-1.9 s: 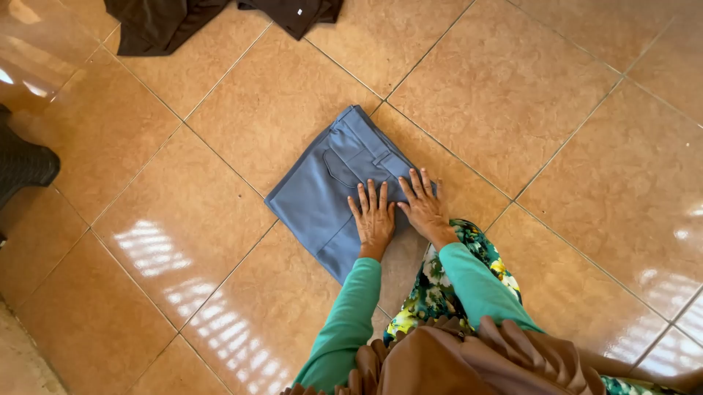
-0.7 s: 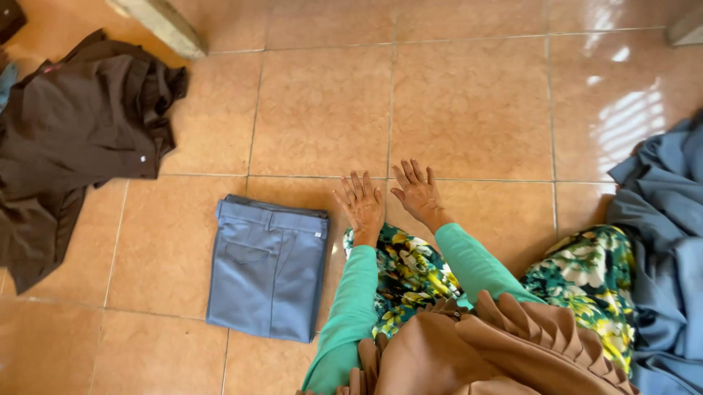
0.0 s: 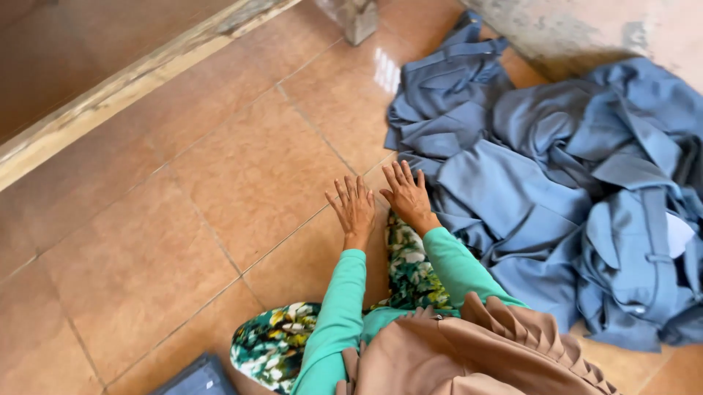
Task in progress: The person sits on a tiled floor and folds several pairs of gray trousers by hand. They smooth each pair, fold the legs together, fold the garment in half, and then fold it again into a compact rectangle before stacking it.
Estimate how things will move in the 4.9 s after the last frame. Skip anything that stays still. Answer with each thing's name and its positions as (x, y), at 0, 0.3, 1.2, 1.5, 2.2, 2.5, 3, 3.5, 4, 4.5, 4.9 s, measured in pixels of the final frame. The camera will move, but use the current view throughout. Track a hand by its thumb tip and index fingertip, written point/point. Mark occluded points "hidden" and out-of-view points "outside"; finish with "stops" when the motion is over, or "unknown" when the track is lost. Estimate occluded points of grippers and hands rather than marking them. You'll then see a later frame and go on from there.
blue-gray trousers: (635, 250) (635, 250) (638, 214) (598, 191) (622, 186) (612, 162) (559, 177) (558, 170) (532, 168) (443, 171) (356, 188)
left hand: (372, 193)/(360, 177) (472, 182)/(470, 161) (565, 200)/(572, 175) (485, 146)/(485, 133) (546, 224)/(547, 215) (477, 153)/(475, 148) (390, 186)/(378, 182) (410, 177)/(375, 172) (365, 170)/(333, 167) (286, 228)/(270, 238) (203, 295)/(204, 311)
right hand: (381, 191)/(385, 167) (473, 178)/(488, 156) (596, 221)/(610, 214) (609, 228)/(615, 212) (614, 221)/(614, 214) (589, 120)/(590, 115) (417, 186)/(412, 175) (499, 213)/(493, 211) (451, 186)/(448, 184) (359, 198)/(356, 201) (296, 250)/(289, 250)

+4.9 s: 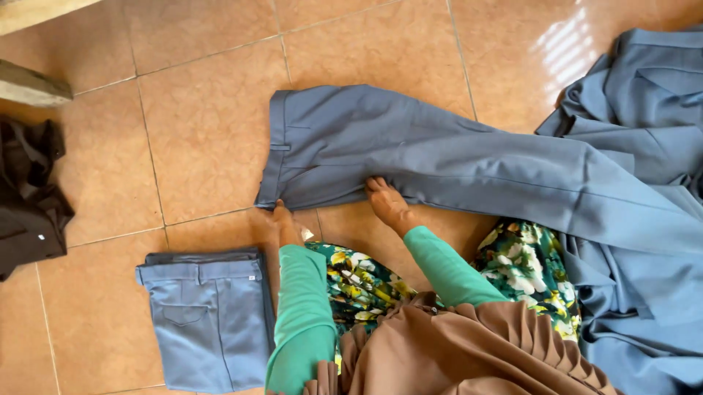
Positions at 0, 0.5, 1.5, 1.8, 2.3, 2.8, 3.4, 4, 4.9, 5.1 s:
blue-gray trousers: (472, 165) (435, 163) (360, 165) (350, 165) (308, 153) (316, 146) (318, 161) (349, 164) (346, 170) (339, 169)
left hand: (270, 192)/(264, 205) (307, 195)/(330, 205) (328, 192)/(336, 203) (368, 176)/(378, 183) (287, 140)/(297, 146) (288, 184)/(297, 198) (345, 190)/(343, 189) (388, 183)/(384, 167) (357, 182)/(346, 177) (342, 186)/(332, 176)
right hand: (373, 193)/(366, 189) (339, 199)/(340, 202) (396, 201)/(397, 204) (411, 198)/(409, 197) (470, 162)/(466, 162) (470, 164)/(463, 165) (470, 166)/(495, 158) (522, 160)/(525, 135) (397, 176)/(404, 160) (426, 169)/(430, 158)

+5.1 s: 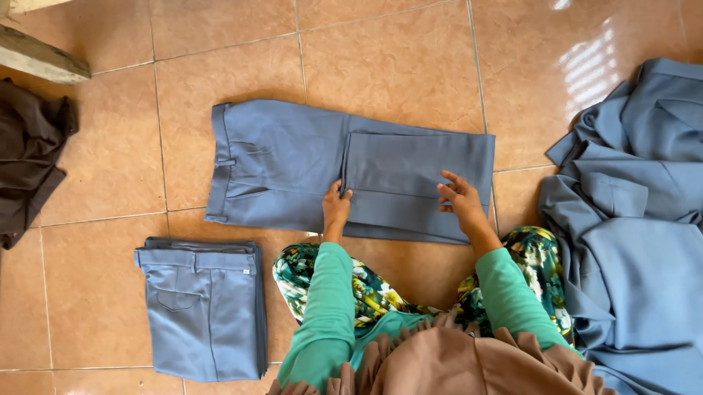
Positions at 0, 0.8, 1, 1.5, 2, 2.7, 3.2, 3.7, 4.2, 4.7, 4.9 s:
blue-gray trousers: (349, 173) (349, 169) (349, 171) (346, 175) (352, 178) (429, 182) (404, 188) (396, 187) stops
left hand: (351, 191)/(342, 180) (368, 162)/(354, 144) (412, 162)/(412, 140) (372, 174)/(358, 155) (371, 219)/(355, 200) (424, 192)/(439, 192) (356, 206)/(345, 203) (392, 211)/(386, 190) (363, 202)/(353, 184) stops
right hand: (438, 184)/(443, 173) (467, 167)/(486, 151) (416, 161)/(424, 140) (471, 158)/(490, 136) (474, 210)/(484, 207) (441, 204)/(449, 181) (424, 218)/(426, 200) (407, 215)/(412, 193) (389, 190)/(393, 170) (431, 154)/(443, 133) (427, 202)/(433, 181)

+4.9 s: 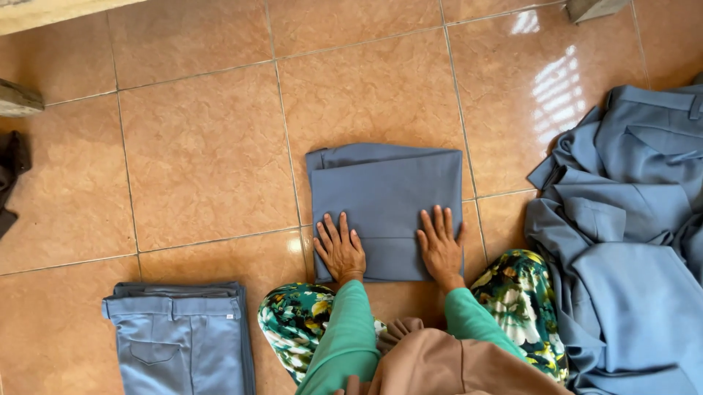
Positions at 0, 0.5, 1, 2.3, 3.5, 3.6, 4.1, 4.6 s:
blue-gray trousers: (386, 214) (387, 215) (390, 216) (402, 214) outside outside (184, 369) (179, 378)
left hand: (352, 230)/(342, 212) (342, 236)/(329, 219) (348, 245)/(326, 242) (399, 270)/(382, 263) outside outside outside outside
right hand: (418, 229)/(424, 208) (435, 236)/(444, 215) (427, 253)/(443, 218) (420, 263)/(409, 257) (188, 300)/(196, 280) (196, 314)/(207, 294) (231, 308)/(241, 289) (240, 297)/(238, 289)

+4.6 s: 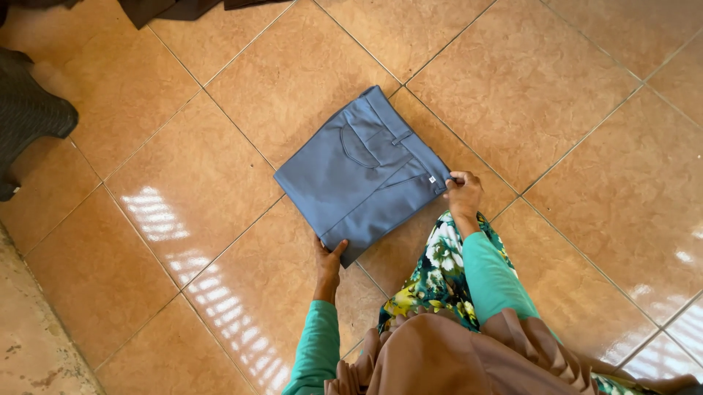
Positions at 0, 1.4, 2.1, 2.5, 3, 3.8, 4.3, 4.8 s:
left hand: (348, 236)/(314, 226) (394, 193)/(384, 172) (482, 189)/(488, 166) (534, 206)/(541, 184) (580, 247)/(592, 225) (700, 377)/outside outside outside
right hand: (447, 180)/(452, 173) (407, 192)/(414, 163) (502, 199)/(527, 177) (550, 222)/(581, 206) (592, 259)/(627, 251) outside outside outside

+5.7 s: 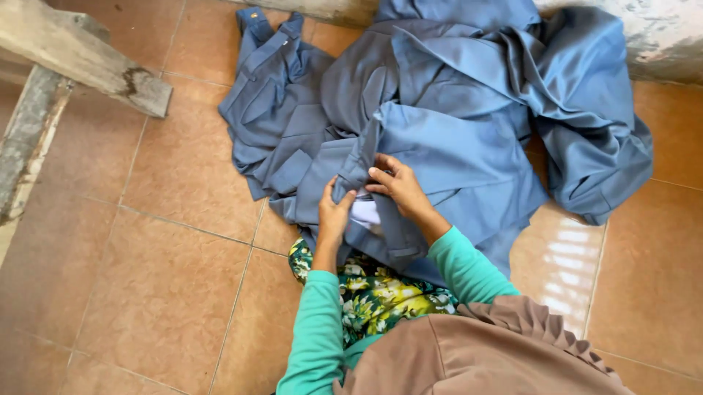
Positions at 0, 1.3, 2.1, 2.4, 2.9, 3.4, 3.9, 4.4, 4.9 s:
blue-gray trousers: (434, 181) (377, 175) (385, 193) (366, 189) (303, 216) (291, 260) (267, 278) (205, 349) (199, 363)
left hand: (353, 191)/(337, 175) (298, 204)/(297, 211) (282, 227)/(246, 239) (247, 241)/(212, 258) (234, 331)/(235, 338) outside (209, 371)/(243, 369) outside (236, 358)/(266, 338)
right hand: (370, 168)/(373, 157) (336, 121)/(342, 109) (331, 255)/(323, 226) (329, 239)/(308, 219) (279, 285)/(259, 285) (264, 343)/(243, 350) (269, 340)/(251, 336) (272, 345)/(258, 347) (262, 352)/(260, 353)

